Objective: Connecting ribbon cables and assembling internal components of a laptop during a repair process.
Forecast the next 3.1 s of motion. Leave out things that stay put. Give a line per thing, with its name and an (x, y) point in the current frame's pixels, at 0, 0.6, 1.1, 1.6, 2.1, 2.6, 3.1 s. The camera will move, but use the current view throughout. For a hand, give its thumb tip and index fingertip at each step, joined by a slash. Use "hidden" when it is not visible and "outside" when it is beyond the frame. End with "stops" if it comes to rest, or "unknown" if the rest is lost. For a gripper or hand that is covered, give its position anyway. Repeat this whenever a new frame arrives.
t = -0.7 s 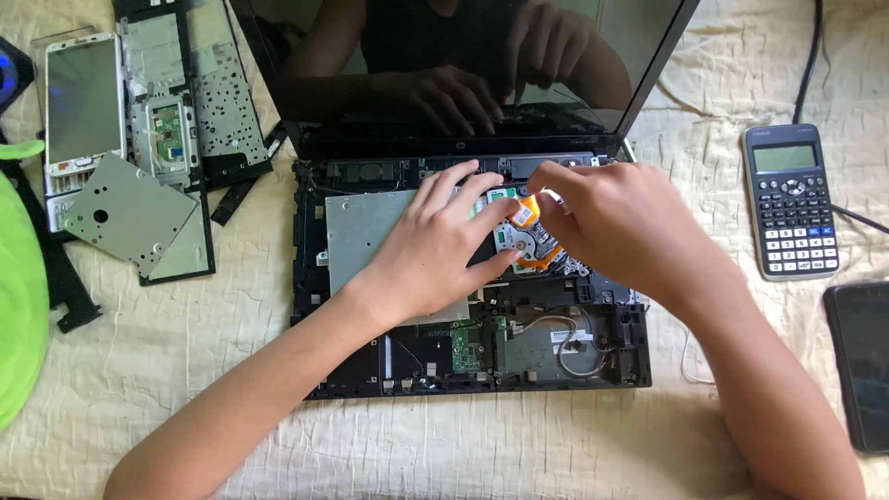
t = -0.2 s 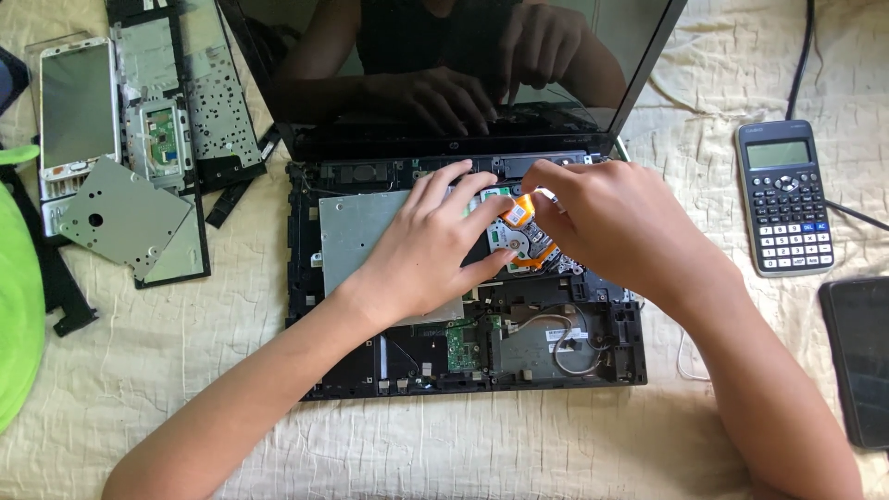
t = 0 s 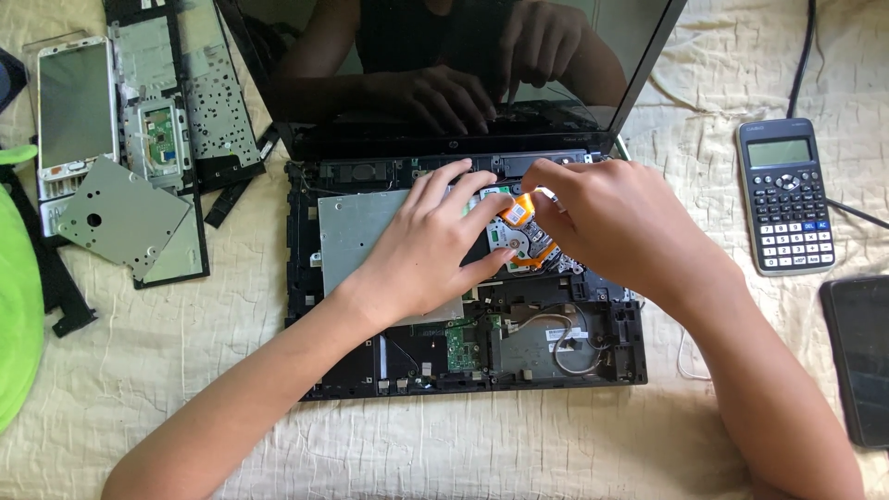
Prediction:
left hand: (509, 249)/(504, 199) (507, 248)/(504, 201) (505, 250)/(501, 201) (506, 250)/(500, 203) (505, 251)/(499, 181) (503, 249)/(499, 205) (506, 250)/(504, 189)

